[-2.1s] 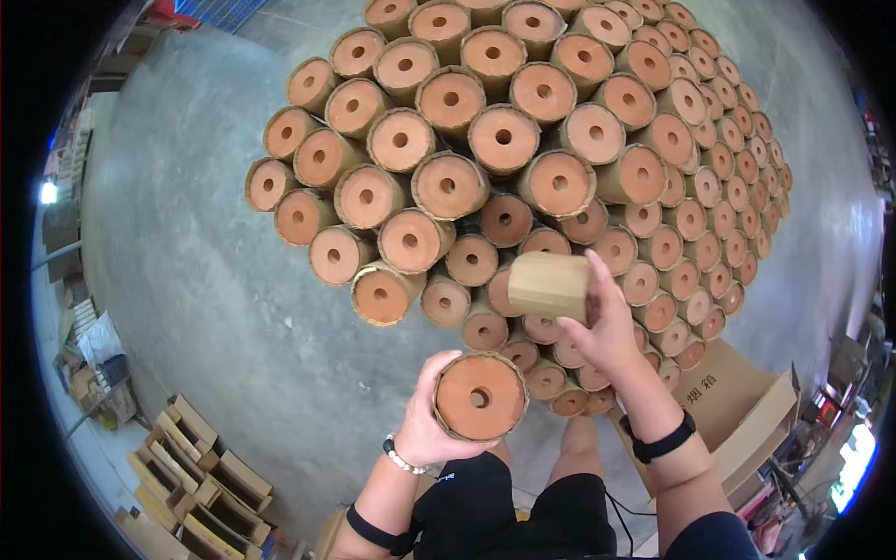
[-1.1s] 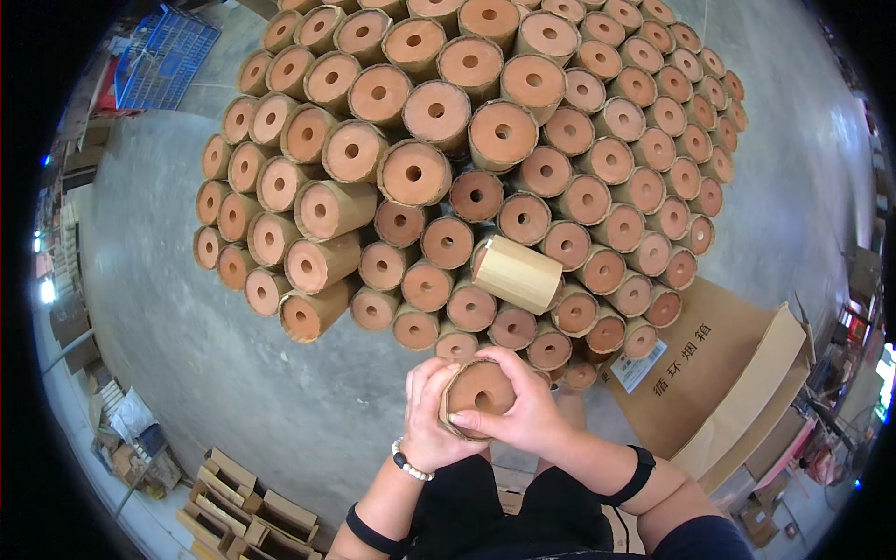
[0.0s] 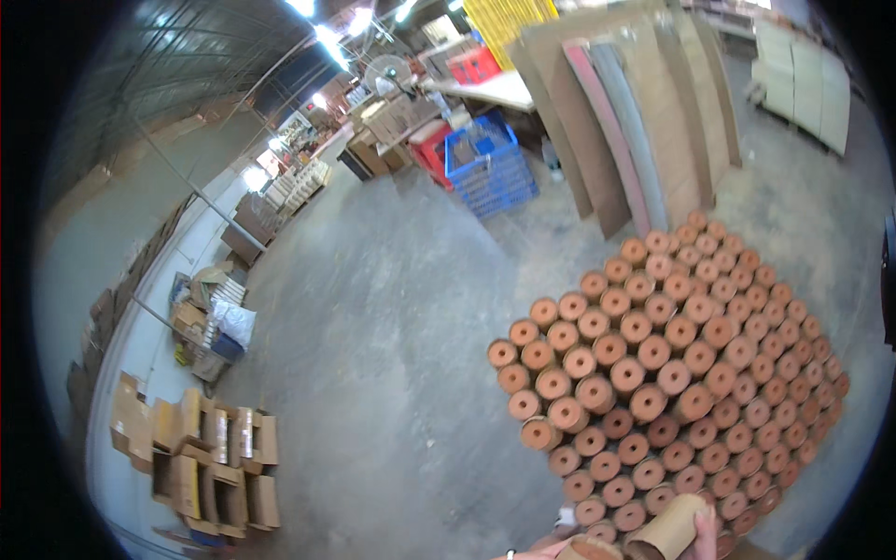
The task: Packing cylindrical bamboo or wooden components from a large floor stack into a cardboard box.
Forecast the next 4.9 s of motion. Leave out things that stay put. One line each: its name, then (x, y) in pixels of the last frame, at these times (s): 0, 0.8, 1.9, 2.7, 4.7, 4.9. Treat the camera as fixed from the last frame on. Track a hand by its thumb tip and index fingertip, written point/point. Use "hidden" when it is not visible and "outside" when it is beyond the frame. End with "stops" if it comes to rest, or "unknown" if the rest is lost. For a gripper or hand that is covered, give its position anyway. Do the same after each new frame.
paper-wrapped cylinder with clay end: (669, 529) (783, 525) hidden hidden hidden hidden
left hand: (578, 555)/(603, 528) outside/(737, 548) unknown

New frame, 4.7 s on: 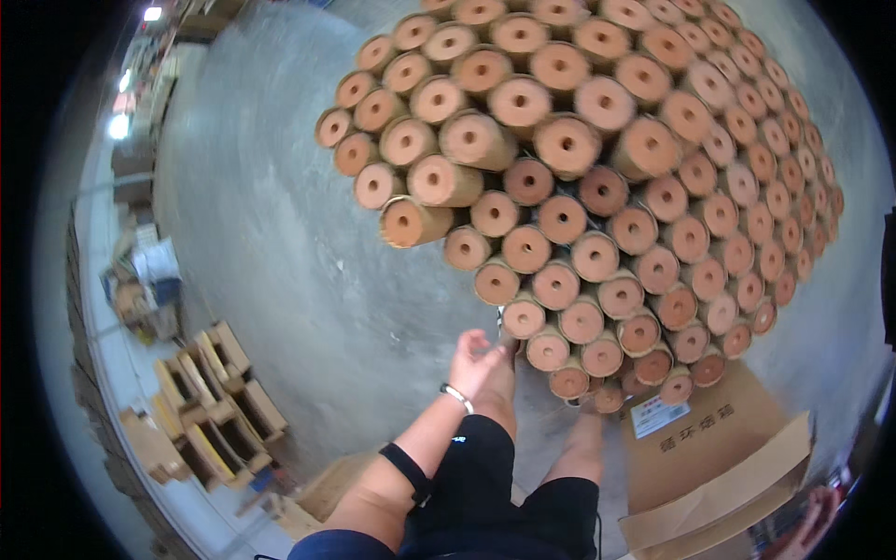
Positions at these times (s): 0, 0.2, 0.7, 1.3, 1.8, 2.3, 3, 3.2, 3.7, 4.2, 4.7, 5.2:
paper-wrapped cylinder with clay end: (409, 221) (409, 221) (412, 219) (375, 245) (402, 318) (549, 511) outside outside hidden outside (686, 500) (683, 459)
paper-wrapped cylinder with clay end: (438, 181) (438, 181) (444, 180) (453, 188) (520, 215) (666, 365) (816, 507) (824, 496) hidden outside (690, 490) (679, 471)
left hand: (508, 349)/(489, 331) (462, 290)/(421, 270) (479, 243)/(419, 222) (439, 284)/(402, 258) (419, 342)/(457, 322) (550, 493)/(587, 413) outside/(713, 533) outside/(712, 550) outside outside (665, 486)/(642, 471) (610, 459)/(591, 454)
right hand: (808, 496)/(827, 480) (597, 432)/(613, 389) (458, 193)/(428, 164) (472, 211)/(444, 172) (538, 253)/(540, 192) (663, 420)/(632, 376) (741, 549)/(756, 505) (754, 540)/(763, 498) outside/(765, 549) outside (695, 488)/(678, 474) (688, 461)/(660, 465)

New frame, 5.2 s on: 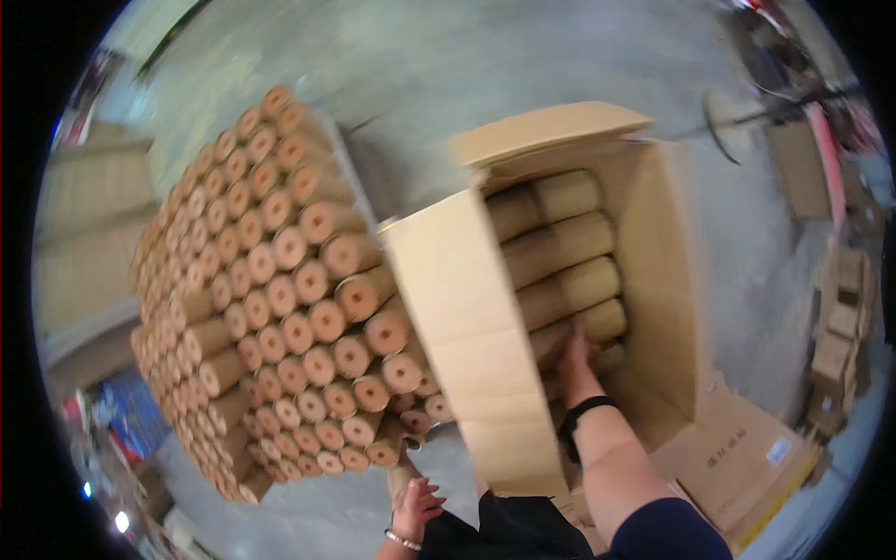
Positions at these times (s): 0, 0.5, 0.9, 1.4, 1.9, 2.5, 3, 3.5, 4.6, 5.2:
paper-wrapped cylinder with clay end: (233, 384) (233, 384) (233, 384) (234, 397) (272, 506) (307, 520) (290, 509) (312, 517) (393, 508) (611, 424)
paper-wrapped cylinder with clay end: (217, 355) (217, 355) (217, 355) (217, 355) (217, 355) (237, 363) (258, 354) (261, 462) (398, 433) (651, 378)
left hand: (414, 481)/(429, 480) (376, 460)/(388, 454) (329, 484)/(336, 476) (275, 488)/(278, 480) (274, 517)/(271, 475) (301, 525)/(323, 498) (297, 529)/(298, 483) (321, 531)/(313, 478) (345, 537)/(375, 495) (470, 491)/(481, 471)
right hand: (582, 316)/(591, 340) (673, 292)/(673, 288) (274, 513)/(250, 486) (247, 413)/(229, 403) (242, 454)/(224, 437) (255, 375)/(229, 347) (275, 378)/(266, 331) (268, 483)/(282, 444) (432, 457)/(415, 434) (665, 382)/(631, 380)

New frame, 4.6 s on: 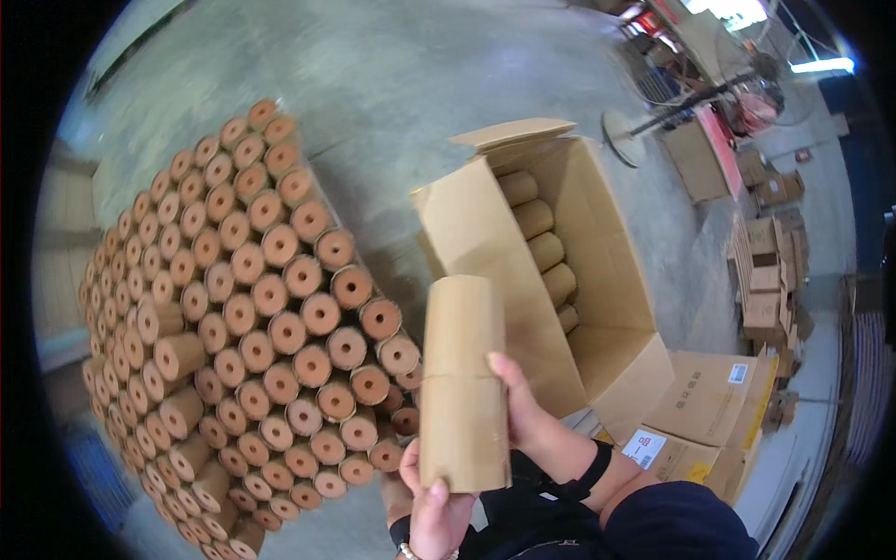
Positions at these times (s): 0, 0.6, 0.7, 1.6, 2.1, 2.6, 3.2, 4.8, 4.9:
paper-wrapped cylinder with clay end: (465, 431) (594, 344) (566, 348) hidden hidden hidden hidden hidden hidden
paper-wrapped cylinder with clay end: (463, 328) (600, 311) (581, 317) (586, 316) hidden hidden hidden hidden hidden
paper-wrapped cylinder with clay end: (208, 493) (208, 493) (208, 493) (208, 493) (208, 493) (208, 493) outside (374, 549) (387, 543)
paper-wrapped cylinder with clay end: (184, 461) (184, 461) (184, 461) (184, 461) (184, 461) (184, 461) (184, 461) (319, 459) (334, 447)
left hand: (431, 483)/(433, 439) (512, 412)/(509, 402) (502, 405)/(500, 397) (487, 400)/(483, 394) (371, 463)/(372, 453) (301, 550)/(302, 542) outside/(258, 532) (382, 536)/(347, 488) (391, 530)/(350, 478)
right hand: (487, 360)/(451, 367) (617, 307)/(589, 318) (587, 310)/(566, 324) (558, 323)/(550, 329) (553, 282)/(538, 241) (234, 502)/(218, 498) outside/(252, 552) (358, 508)/(345, 433) (365, 498)/(358, 421)

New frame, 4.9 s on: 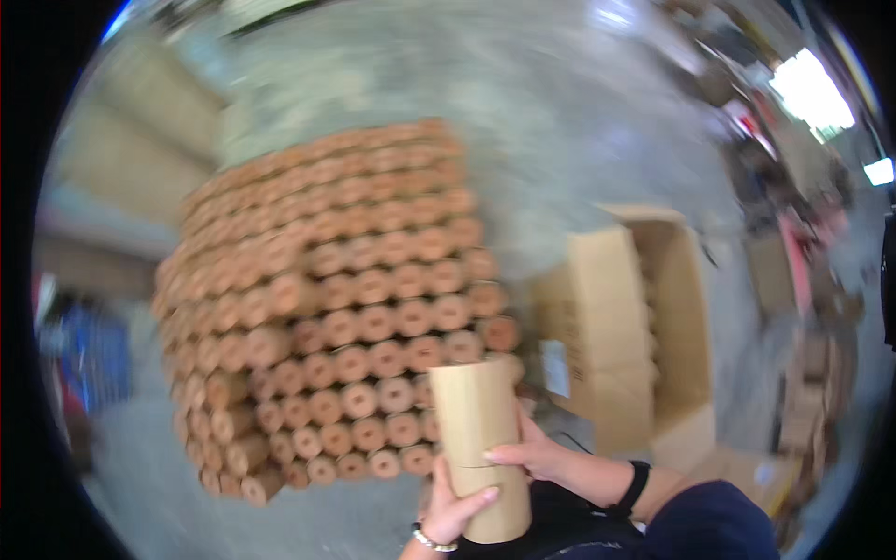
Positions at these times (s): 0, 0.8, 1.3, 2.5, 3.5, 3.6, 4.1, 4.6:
paper-wrapped cylinder with clay end: (493, 501) (652, 425) (616, 415) hidden hidden hidden hidden hidden
paper-wrapped cylinder with clay end: (476, 410) (686, 379) (656, 393) hidden hidden hidden hidden hidden
paper-wrapped cylinder with clay end: (266, 347) (266, 347) (266, 347) (266, 347) (296, 463) (306, 472) (332, 488) (349, 467)
paper-wrapped cylinder with clay end: (292, 297) (292, 297) (292, 297) (292, 297) (292, 297) (292, 297) (310, 304) (347, 345)
left hand: (498, 492)/(463, 446) (670, 426)/(647, 401) (616, 421)/(609, 403) (416, 455)/(414, 444) (329, 493)/(302, 441) (326, 498)/(315, 448) (347, 505)/(359, 471) (377, 487)/(356, 446)
right hand: (494, 456)/(493, 398) (683, 387)/(663, 393) (632, 399)/(658, 411) (533, 343)/(511, 284) (305, 469)/(281, 437) (277, 398)/(268, 368) (326, 316)/(314, 280) (351, 356)/(356, 346)

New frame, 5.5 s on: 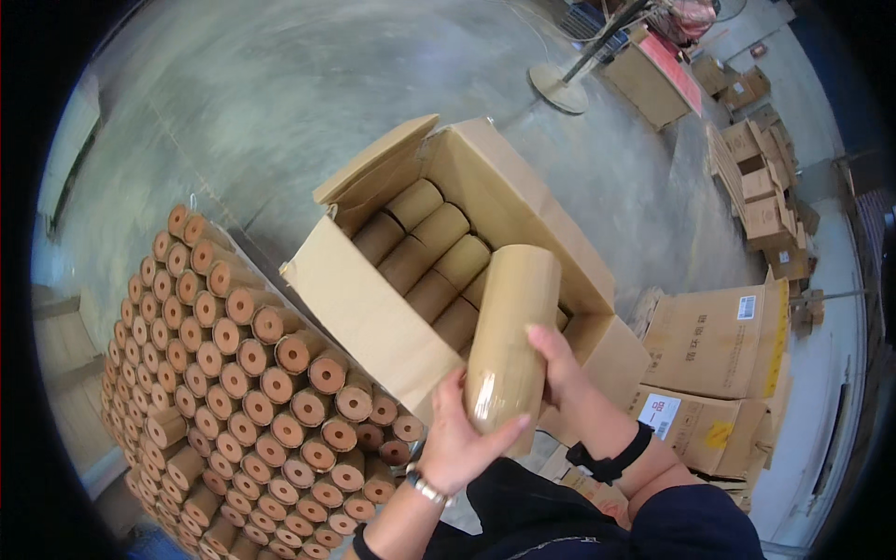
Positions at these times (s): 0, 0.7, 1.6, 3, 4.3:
paper-wrapped cylinder with clay end: (521, 294) (543, 317) hidden hidden (437, 402)
paper-wrapped cylinder with clay end: (182, 464) (182, 464) (182, 464) (316, 559) (393, 512)
paper-wrapped cylinder with clay end: (162, 420) (162, 420) (162, 420) (169, 425) (337, 429)
left hand: (518, 420)/(458, 367) (551, 397)/(528, 358) (338, 515)/(329, 504) outside/(309, 543) (374, 539)/(342, 484)
right hand: (527, 333)/(508, 321) (491, 303)/(536, 312) (327, 158)/(319, 120) (172, 431)/(149, 396) (343, 467)/(333, 421)

